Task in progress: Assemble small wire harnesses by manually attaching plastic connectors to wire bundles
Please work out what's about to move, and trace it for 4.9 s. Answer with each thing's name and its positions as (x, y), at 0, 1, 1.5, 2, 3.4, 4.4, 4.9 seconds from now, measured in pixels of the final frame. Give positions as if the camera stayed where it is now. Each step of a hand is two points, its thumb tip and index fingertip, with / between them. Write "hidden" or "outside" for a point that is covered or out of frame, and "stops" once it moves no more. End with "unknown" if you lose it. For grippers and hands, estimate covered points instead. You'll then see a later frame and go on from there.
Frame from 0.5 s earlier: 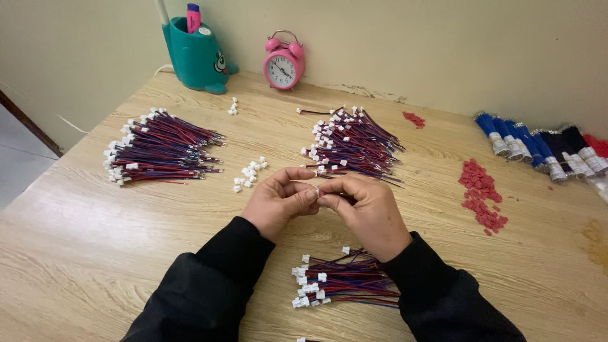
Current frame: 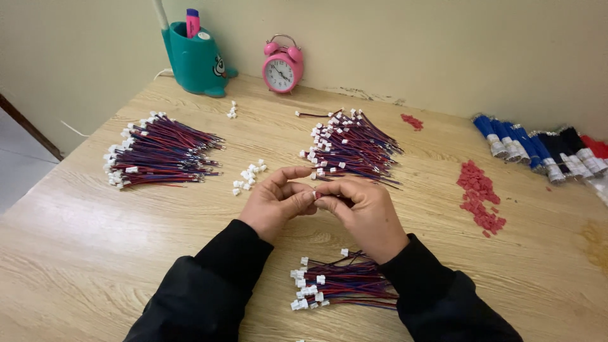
left hand: (312, 195)/(309, 173) (317, 195)/(311, 166) (313, 190)/(307, 164) (310, 189)/(307, 168) (312, 196)/(310, 173) (310, 194)/(314, 189) (312, 195)/(315, 191)

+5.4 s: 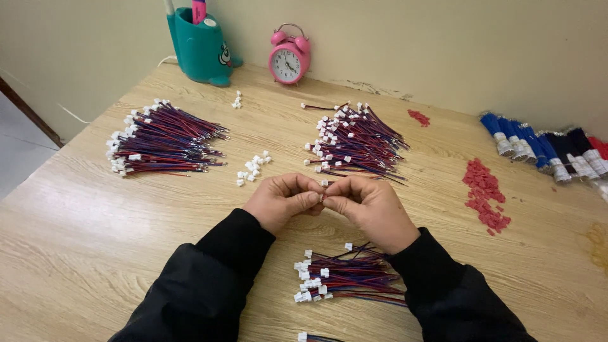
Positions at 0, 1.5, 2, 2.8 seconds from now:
small white plastic connector: (321, 197) (320, 188) (319, 182) (324, 188)
left hand: (319, 195)/(321, 189) (320, 189)/(324, 185) (318, 183)/(322, 179) (322, 189)/(325, 189)

